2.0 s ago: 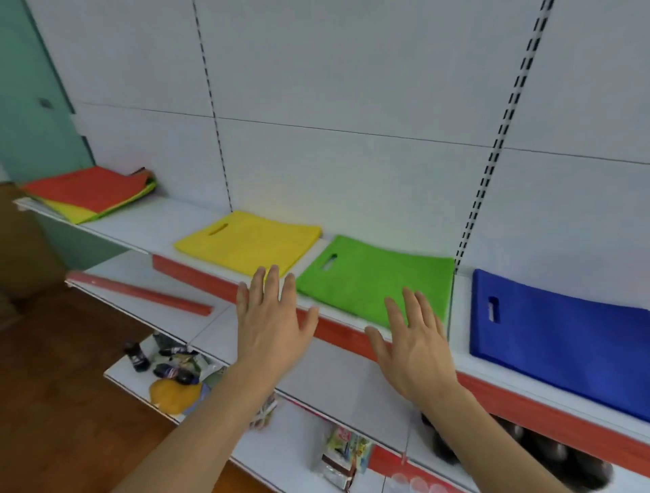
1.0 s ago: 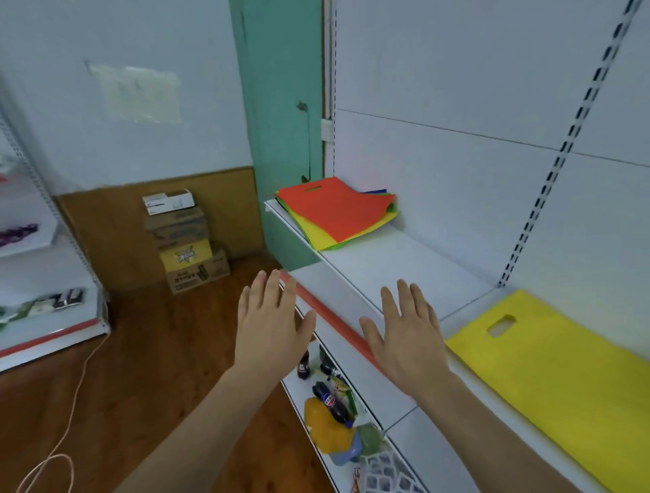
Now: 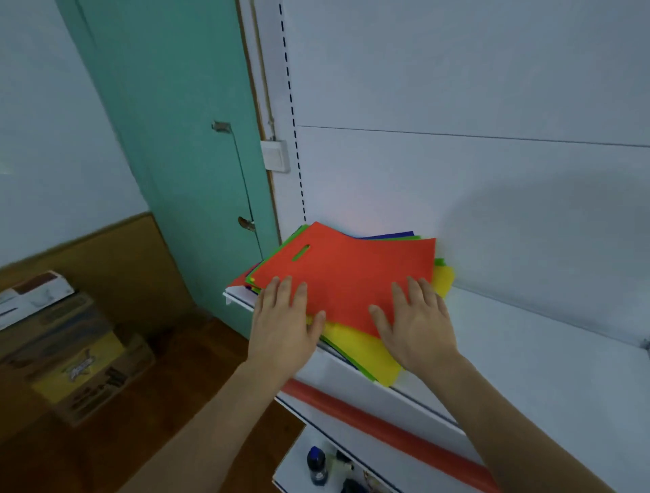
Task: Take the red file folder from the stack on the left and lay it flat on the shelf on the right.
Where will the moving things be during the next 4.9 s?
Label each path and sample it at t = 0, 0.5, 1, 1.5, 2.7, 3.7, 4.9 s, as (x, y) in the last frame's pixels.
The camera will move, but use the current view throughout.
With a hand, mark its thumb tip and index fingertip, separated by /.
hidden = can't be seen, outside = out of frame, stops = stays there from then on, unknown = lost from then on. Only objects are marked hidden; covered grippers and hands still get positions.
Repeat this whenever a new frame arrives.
red file folder: (350, 274) (350, 274) (353, 276) (368, 280) (409, 275) (447, 283) hidden
left hand: (322, 311)/(303, 282) (330, 298)/(321, 280) (324, 300)/(313, 285) (325, 300)/(329, 286) (346, 276)/(336, 260) (370, 251)/(366, 236) unknown
right hand: (374, 309)/(398, 289) (374, 301)/(394, 287) (381, 310)/(411, 312) (390, 312)/(438, 297) (480, 306)/(477, 314) (566, 388)/(608, 371) unknown

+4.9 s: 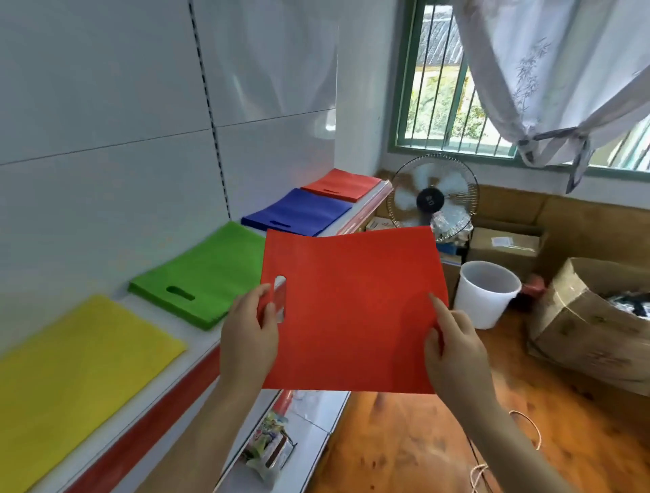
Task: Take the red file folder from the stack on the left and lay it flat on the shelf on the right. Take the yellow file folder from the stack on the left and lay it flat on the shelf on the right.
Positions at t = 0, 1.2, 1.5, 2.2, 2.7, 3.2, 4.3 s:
red file folder: (353, 310) (410, 190) (383, 177) (347, 186) (346, 186) (351, 180) hidden
left hand: (269, 307)/(269, 287) (368, 194)/(365, 183) (348, 185)/(344, 178) (329, 197)/(321, 198) (333, 195)/(321, 199) (336, 192)/(318, 192) (281, 398)/(245, 447)
right hand: (436, 334)/(433, 297) (447, 205)/(445, 186) (418, 182)/(413, 170) (362, 180)/(355, 176) (357, 184)/(357, 184) (354, 184)/(347, 178) (272, 342)/(228, 339)

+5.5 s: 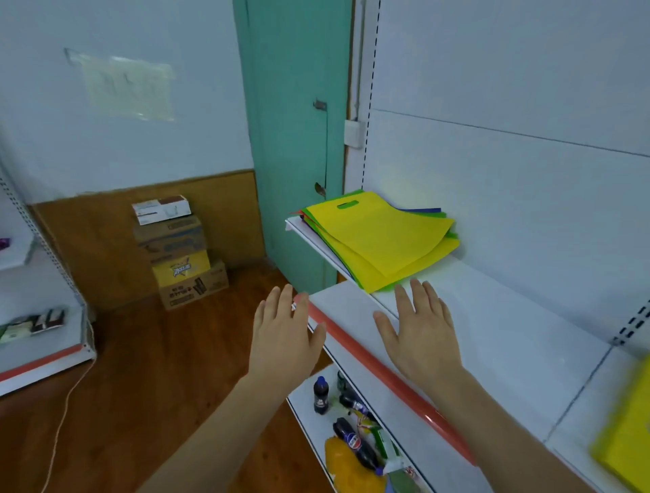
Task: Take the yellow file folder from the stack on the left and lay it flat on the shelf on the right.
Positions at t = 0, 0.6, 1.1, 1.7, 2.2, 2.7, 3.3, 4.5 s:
yellow file folder: (381, 230) (381, 230) (378, 231) (382, 231) (383, 230) (387, 232) (390, 238) (427, 213)
left hand: (323, 319)/(306, 291) (333, 231)/(325, 217) (349, 233)/(349, 225) (348, 234)/(361, 221) (352, 233)/(352, 221) (363, 214)/(365, 225) (348, 211)/(349, 210) (378, 191)/(382, 195)
right hand: (380, 314)/(401, 291) (372, 242)/(394, 238) (380, 252)/(396, 254) (382, 246)/(418, 257) (388, 247)/(424, 259) (391, 254)/(441, 253) (414, 268)/(435, 279) (472, 264)/(501, 250)

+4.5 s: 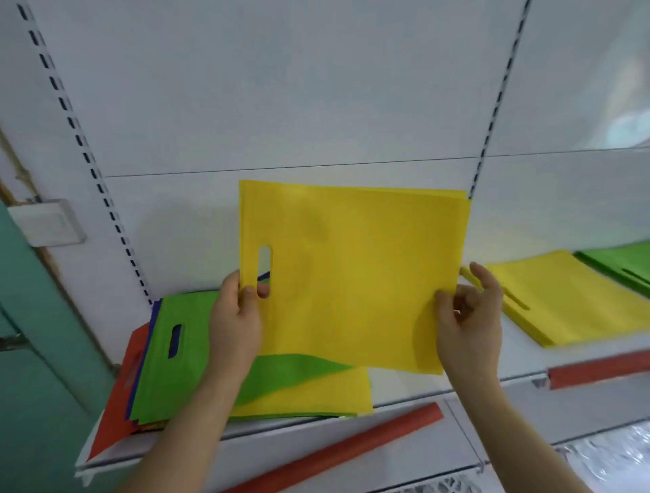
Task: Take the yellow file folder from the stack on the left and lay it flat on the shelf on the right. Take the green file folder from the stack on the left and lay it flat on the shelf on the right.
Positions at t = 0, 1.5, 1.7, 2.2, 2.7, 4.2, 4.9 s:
yellow file folder: (353, 276) outside (626, 291) (620, 288) (649, 285) hidden hidden
green file folder: (193, 356) (193, 356) (193, 356) (193, 356) (193, 356) (193, 356) (272, 323)
left hand: (248, 288)/(264, 290) (529, 299)/(523, 285) (516, 301)/(505, 290) (515, 308)/(488, 302) (528, 310)/(500, 308) (240, 398)/(195, 390) (225, 377)/(201, 362)
right hand: (447, 296)/(471, 271) outside outside/(641, 284) (599, 312)/(598, 296) (602, 305)/(599, 287) (305, 368)/(308, 330) (287, 352)/(302, 330)

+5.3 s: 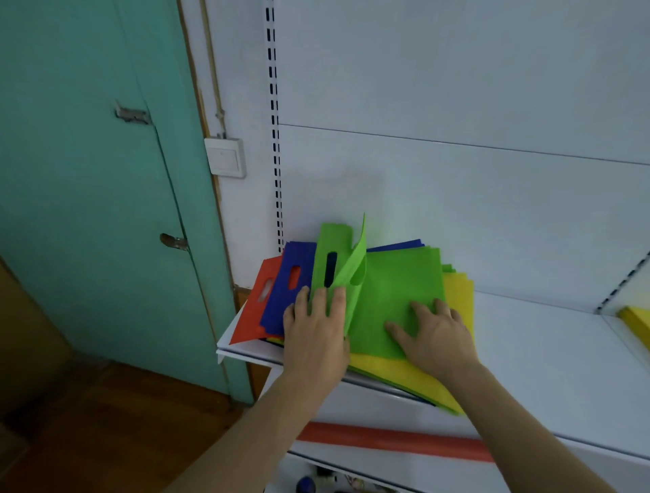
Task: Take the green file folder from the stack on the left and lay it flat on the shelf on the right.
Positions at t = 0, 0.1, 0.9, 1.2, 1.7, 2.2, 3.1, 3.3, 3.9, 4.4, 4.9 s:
green file folder: (384, 295) (385, 295) (370, 303) (383, 265) (409, 250) (547, 322) outside outside outside outside outside
left hand: (347, 331)/(339, 289) (368, 318)/(341, 289) (296, 286)/(291, 274) (306, 262)/(303, 256) (326, 255)/(331, 257) (436, 284)/(439, 268) outside outside outside outside outside
right hand: (388, 325)/(415, 310) (393, 322)/(420, 305) (430, 313)/(447, 322) (463, 281)/(466, 283) (495, 308)/(503, 284) outside outside outside outside outside outside

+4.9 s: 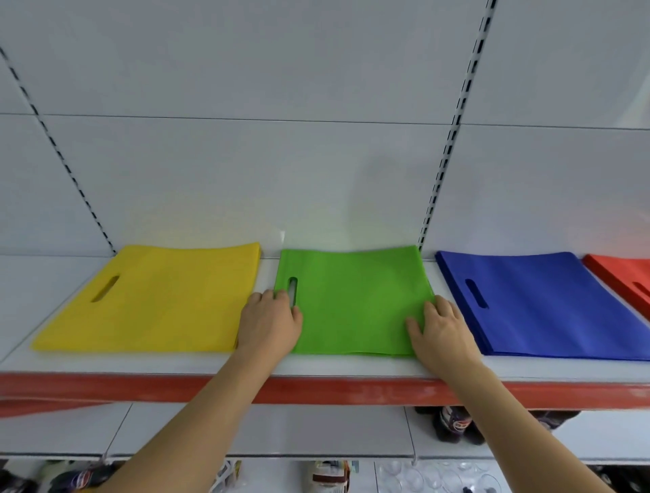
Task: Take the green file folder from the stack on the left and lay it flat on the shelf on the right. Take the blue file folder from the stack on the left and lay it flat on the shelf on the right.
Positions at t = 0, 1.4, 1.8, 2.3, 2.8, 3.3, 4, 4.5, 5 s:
left hand: (294, 307)/(282, 300) outside outside outside outside outside outside outside outside
right hand: (411, 319)/(427, 311) outside outside outside outside outside outside outside outside

